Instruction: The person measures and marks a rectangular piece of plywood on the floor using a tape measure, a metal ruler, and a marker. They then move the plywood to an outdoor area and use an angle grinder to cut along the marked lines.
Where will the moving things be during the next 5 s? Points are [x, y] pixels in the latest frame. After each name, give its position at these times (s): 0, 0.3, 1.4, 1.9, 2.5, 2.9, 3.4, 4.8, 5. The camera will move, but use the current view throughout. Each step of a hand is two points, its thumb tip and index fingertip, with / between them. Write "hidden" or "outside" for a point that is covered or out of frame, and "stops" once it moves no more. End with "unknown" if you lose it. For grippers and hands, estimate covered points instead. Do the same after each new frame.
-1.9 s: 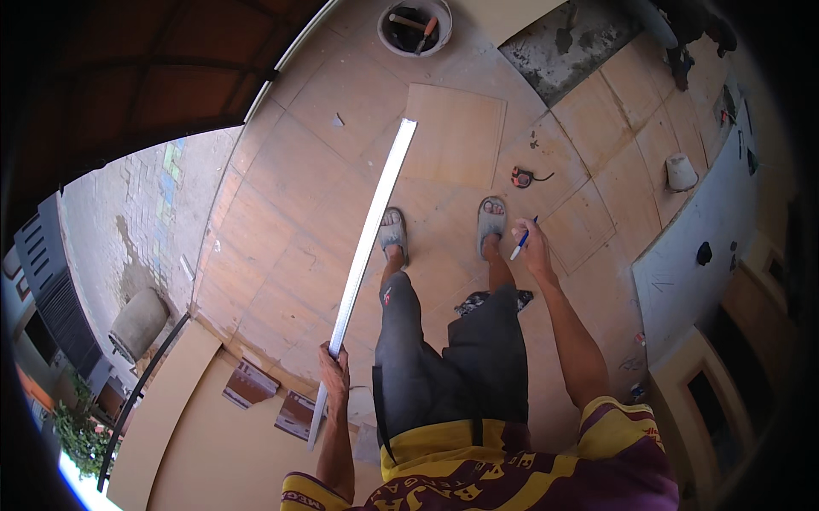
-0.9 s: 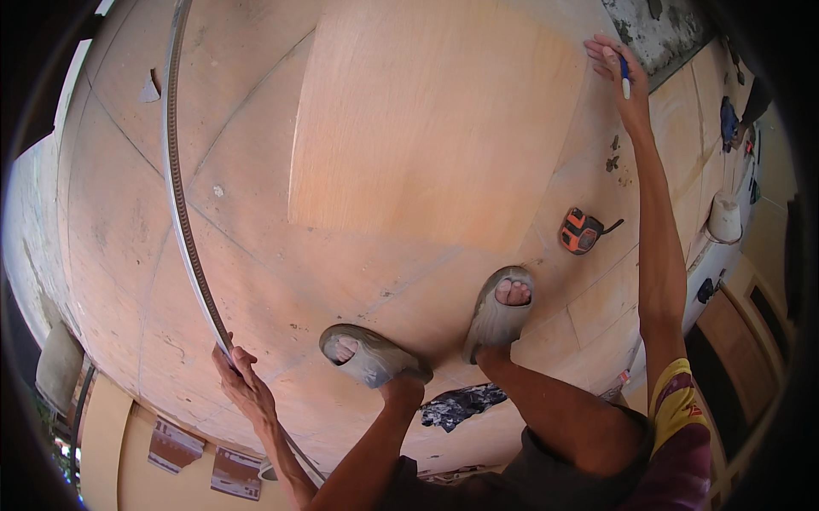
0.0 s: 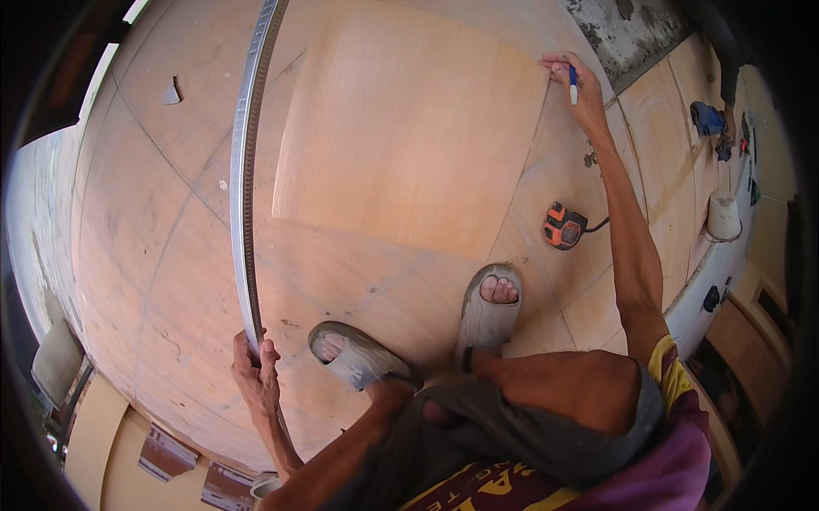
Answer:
square tan plywood sheet: [407, 132] [407, 141] [375, 156] [347, 156] [347, 156] [347, 156] [347, 156] [347, 146] [337, 150]
long silver metal ruler: [244, 262] [321, 238] [228, 225] [180, 266] [329, 338] [291, 363] [351, 362] [254, 214] [255, 217]
blue and white marker: [573, 83] [568, 102] [553, 169] [544, 137] [487, 122] [500, 105] [571, 192] [485, 209] [476, 198]
left hand: [266, 334]/[261, 330] [311, 329]/[297, 324] [247, 224]/[236, 226] [206, 295]/[201, 278] [328, 357]/[307, 344] [295, 388]/[273, 372] [355, 372]/[341, 356] [203, 218]/[193, 180] [203, 225]/[193, 190]
right hand: [553, 61]/[545, 57] [550, 85]/[543, 79] [535, 157]/[540, 139] [527, 111]/[525, 97] [454, 116]/[447, 85] [465, 99]/[451, 68] [546, 193]/[548, 164] [464, 209]/[474, 187] [461, 200]/[474, 179]

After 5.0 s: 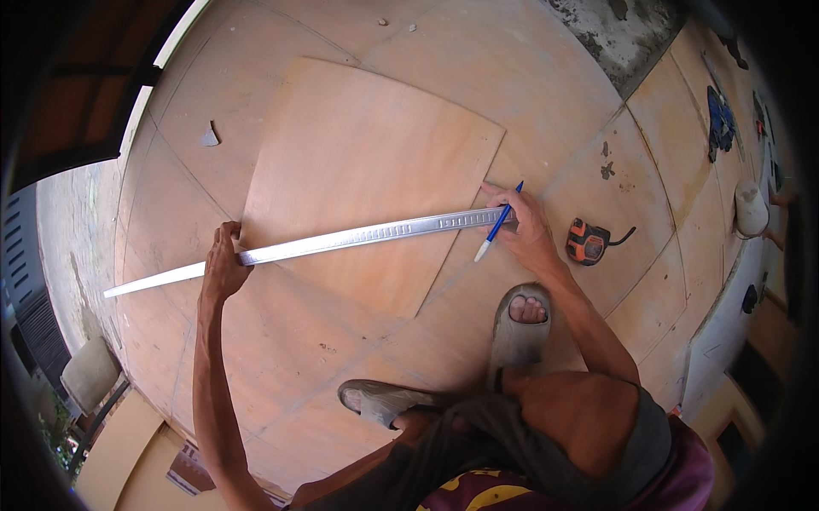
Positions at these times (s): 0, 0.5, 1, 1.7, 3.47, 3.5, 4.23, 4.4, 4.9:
square tan plywood sheet: [369, 185] [384, 231] [395, 236] stops
long silver metal ruler: [294, 248] [331, 328] [284, 207] [301, 198] [301, 194] [300, 195] [294, 198] [293, 196] [315, 182]
blue and white marker: [499, 222] [511, 225] [534, 182] [537, 185] [524, 166] stops
left hand: [247, 255]/[237, 224] [310, 348]/[297, 326] [268, 220]/[259, 201] [259, 207]/[250, 226] [262, 217]/[252, 228] [263, 216]/[252, 229] [261, 214]/[252, 225] [260, 213]/[250, 225] [302, 192]/[259, 210]
right hand: [485, 226]/[495, 204] [506, 231]/[504, 204] [527, 179]/[526, 157] [531, 181]/[524, 158] [520, 154]/[506, 139] [520, 154]/[506, 139] [522, 154]/[509, 141] [523, 156]/[508, 142] [518, 160]/[503, 140]

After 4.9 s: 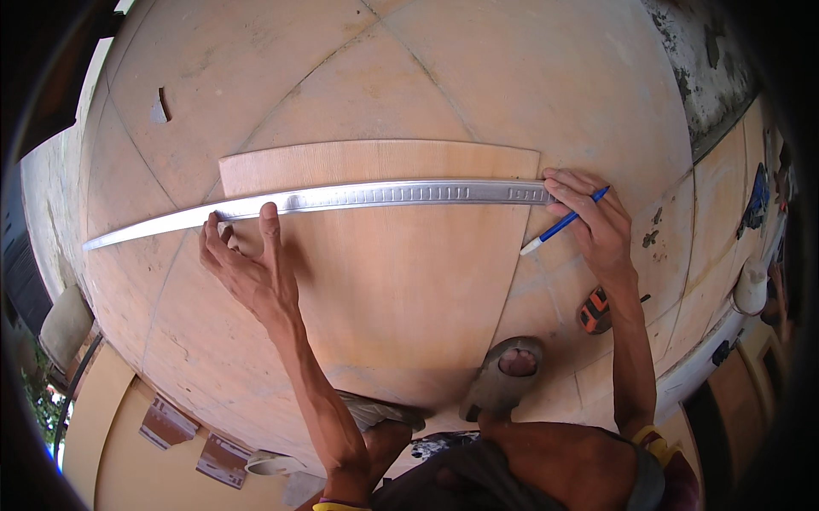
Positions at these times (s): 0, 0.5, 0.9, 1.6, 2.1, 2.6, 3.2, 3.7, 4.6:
long silver metal ruler: [284, 202] [293, 200] [263, 205] [238, 216] [237, 216] [234, 220] [235, 220] [231, 221] [296, 199]
blue and white marker: [564, 221] [564, 222] [568, 223] [569, 220] [568, 220] [572, 230] [241, 154] [226, 169] [441, 159]
left hand: [269, 204]/[216, 215] [323, 209]/[216, 223] [339, 208]/[222, 223] [339, 205]/[219, 221] [340, 205]/[222, 220] [352, 204]/[221, 222] [352, 200]/[225, 220] [353, 200]/[225, 220] [340, 205]/[226, 225]
right hand: [561, 207]/[555, 183] [559, 208]/[555, 185] [564, 203]/[557, 182] [570, 199]/[558, 181] [568, 199]/[558, 182] [567, 201]/[560, 181] [228, 181]/[237, 166] [222, 202]/[233, 186] [426, 188]/[422, 172]

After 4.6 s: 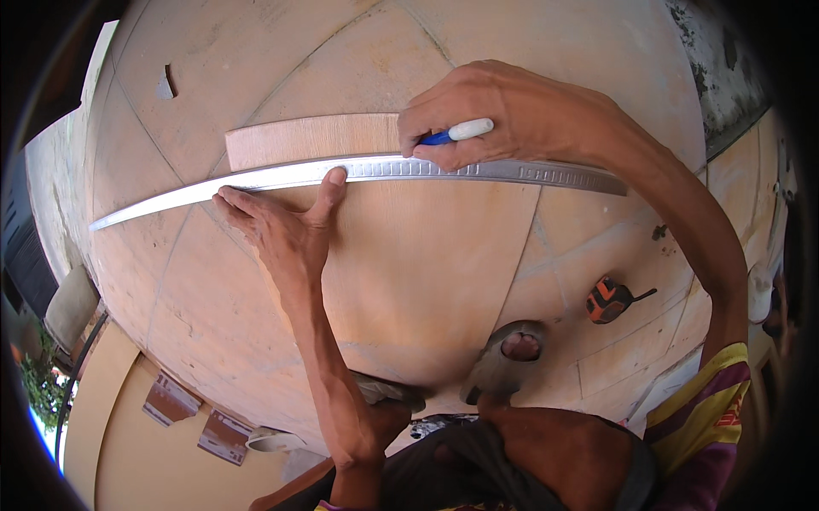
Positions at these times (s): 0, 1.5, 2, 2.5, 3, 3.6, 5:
long silver metal ruler: [301, 172] [295, 179] [315, 182] [243, 274] [200, 293] [189, 297] [189, 297]
blue and white marker: [450, 134] [590, 157] [592, 195] [466, 328] [602, 284] [553, 319] [696, 296]
orange and black tape measure: [608, 300] [608, 300] [608, 300] [608, 300] [587, 288] [532, 329] [703, 298]
left hand: [346, 179]/[229, 200] [339, 189]/[222, 203] [315, 178]/[215, 200] [214, 243]/[186, 252] [202, 278]/[179, 283] [508, 313]/[504, 297] [664, 16]/[646, 13]
right hand: [434, 163]/[431, 146] [571, 173]/[567, 156] [570, 215]/[576, 182] [452, 341]/[459, 321] [568, 294]/[601, 266] [516, 341]/[532, 306] [693, 283]/[692, 275]

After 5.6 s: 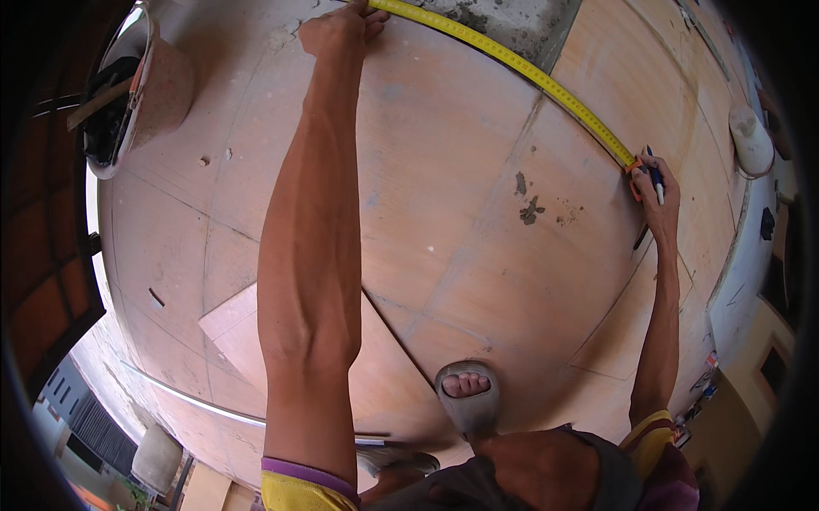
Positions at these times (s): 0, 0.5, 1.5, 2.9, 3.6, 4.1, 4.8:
blue and white marker: [655, 176] [648, 176] [510, 257] [478, 206] [477, 219] [503, 267] [313, 319]
orange and black tape measure: [640, 178] [638, 174] [449, 313] [414, 254] [449, 239] [445, 320] [269, 443]
left hand: outside/[349, 4] outside/[351, 10] [236, 356]/[232, 352] [221, 346]/[220, 344] [221, 346]/[222, 342] [217, 344]/[218, 337] [244, 489]/[243, 478]
right hand: [638, 170]/[638, 162] [627, 171]/[634, 160] [498, 270]/[487, 245] [462, 225]/[451, 199] [458, 246]/[455, 213] [487, 282]/[480, 257] [322, 346]/[312, 311]

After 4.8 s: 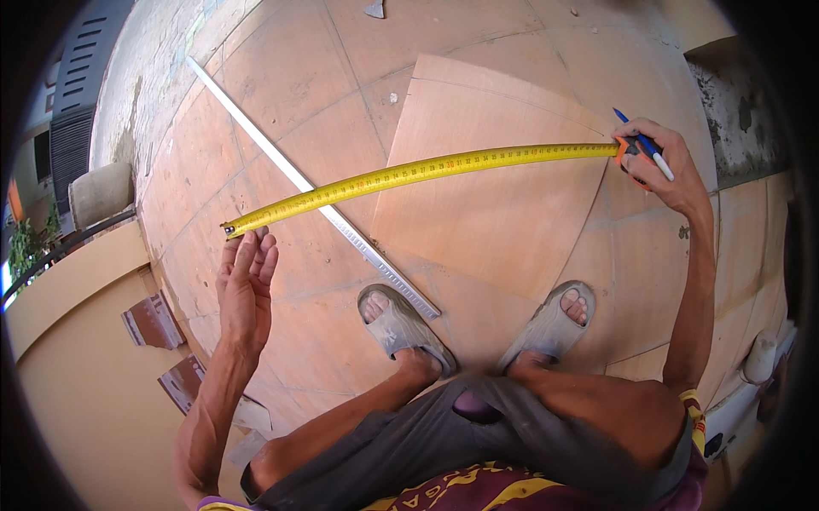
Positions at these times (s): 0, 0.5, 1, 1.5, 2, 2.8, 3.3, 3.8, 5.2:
long silver metal ruler: [305, 185] [305, 185] [305, 185] [305, 185] [305, 185] [305, 185] [305, 185] [305, 185] [266, 189]
blue and white marker: [645, 144] outside hidden hidden hidden [614, 61] [586, 255] [590, 264] [609, 202]
orange and black tape measure: [631, 155] outside [431, 137] [436, 142] [431, 130] [631, 108] [538, 265] [518, 264] [306, 151]
left hand: [246, 236]/[251, 227] [386, 251]/[390, 251] [375, 252]/[375, 255] [379, 247]/[378, 251] [376, 249]/[377, 253] [263, 237]/[268, 233] [422, 58]/[427, 63] [585, 214]/[578, 239] [268, 170]/[252, 187]
right hand: [633, 160]/[625, 141] outside [436, 4]/outside outside [437, 1]/outside [598, 92]/[613, 81] [556, 253]/[572, 253] [576, 247]/[577, 251] [603, 191]/[599, 178]

